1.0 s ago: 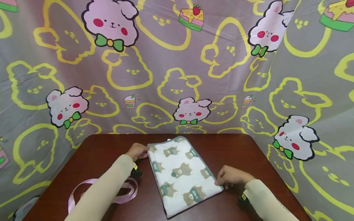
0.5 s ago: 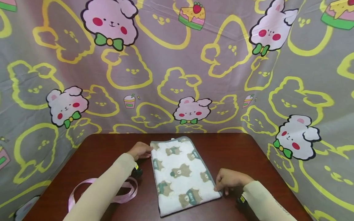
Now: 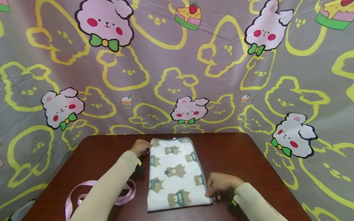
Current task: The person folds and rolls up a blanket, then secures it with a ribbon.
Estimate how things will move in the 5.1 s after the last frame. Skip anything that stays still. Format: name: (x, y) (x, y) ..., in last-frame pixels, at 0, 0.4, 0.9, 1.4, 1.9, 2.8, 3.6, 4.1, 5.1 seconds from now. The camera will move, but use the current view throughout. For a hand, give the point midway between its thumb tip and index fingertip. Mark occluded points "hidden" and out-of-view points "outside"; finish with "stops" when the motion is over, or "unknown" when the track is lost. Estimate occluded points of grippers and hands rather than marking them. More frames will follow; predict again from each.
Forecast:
left hand: (151, 146) (152, 146) (151, 151) (150, 177) (162, 200) (150, 196) (146, 194) (149, 184) (149, 179)
right hand: (209, 198) (207, 200) (208, 199) (209, 196) (191, 200) (198, 195) (200, 190) (201, 181) (197, 170)

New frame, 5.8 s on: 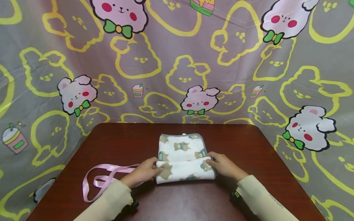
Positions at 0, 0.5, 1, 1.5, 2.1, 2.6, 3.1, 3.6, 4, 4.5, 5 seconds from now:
left hand: (162, 169) (160, 172) (161, 168) (165, 167) (178, 178) (173, 177) (174, 177) (168, 173) (166, 172) stops
right hand: (205, 161) (205, 163) (205, 162) (203, 163) (196, 173) (201, 175) (200, 177) (203, 172) (203, 171) (206, 174) (208, 174)

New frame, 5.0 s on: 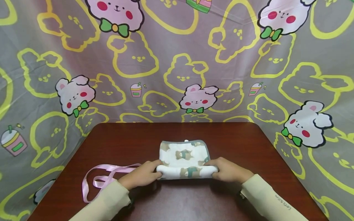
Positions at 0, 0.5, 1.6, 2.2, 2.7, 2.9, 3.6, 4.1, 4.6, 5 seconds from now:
left hand: (163, 172) (161, 172) (164, 170) (163, 170) (172, 167) (180, 171) (178, 179) (167, 177) (165, 177) (164, 177)
right hand: (207, 172) (208, 169) (205, 163) (205, 167) (199, 167) (193, 168) (196, 177) (207, 174) (210, 175) (210, 175)

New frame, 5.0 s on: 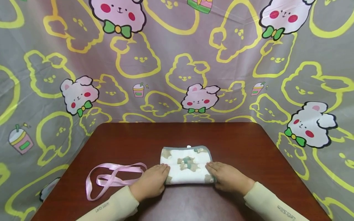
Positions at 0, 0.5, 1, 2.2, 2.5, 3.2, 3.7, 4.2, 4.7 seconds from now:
left hand: (165, 176) (164, 173) (164, 167) (165, 165) (165, 162) (186, 169) (184, 171) (181, 173) (172, 174)
right hand: (211, 175) (211, 172) (212, 167) (210, 160) (210, 158) (191, 168) (194, 172) (196, 172) (202, 171)

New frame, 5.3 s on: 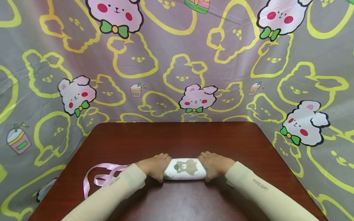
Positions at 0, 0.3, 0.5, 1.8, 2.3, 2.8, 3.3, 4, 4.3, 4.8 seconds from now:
left hand: (165, 173) (163, 173) (163, 172) (160, 168) (163, 160) (166, 150) (167, 145) (173, 153) (175, 152) (177, 147)
right hand: (204, 172) (206, 172) (206, 173) (200, 158) (202, 162) (200, 166) (197, 168) (192, 167) (191, 168) (189, 168)

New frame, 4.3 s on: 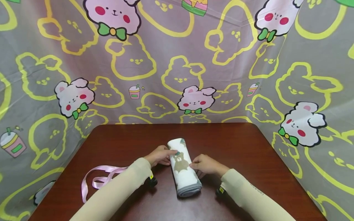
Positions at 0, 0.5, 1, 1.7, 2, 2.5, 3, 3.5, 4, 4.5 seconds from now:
white blanket with bear print: (183, 167) (181, 165) (180, 164) stops
pink satin ribbon: (106, 177) (106, 177) (106, 177) (106, 177) (106, 177) (106, 177) (106, 177) (118, 178) (142, 172) (149, 174)
left hand: (174, 153) (176, 148) (175, 147) (171, 147) (169, 146) (144, 152) (119, 167) (129, 163) (156, 152) (156, 151)
right hand: (189, 169) (188, 170) (187, 167) (184, 165) (185, 165) (186, 164) (189, 163) (190, 158) (174, 149) (172, 150)

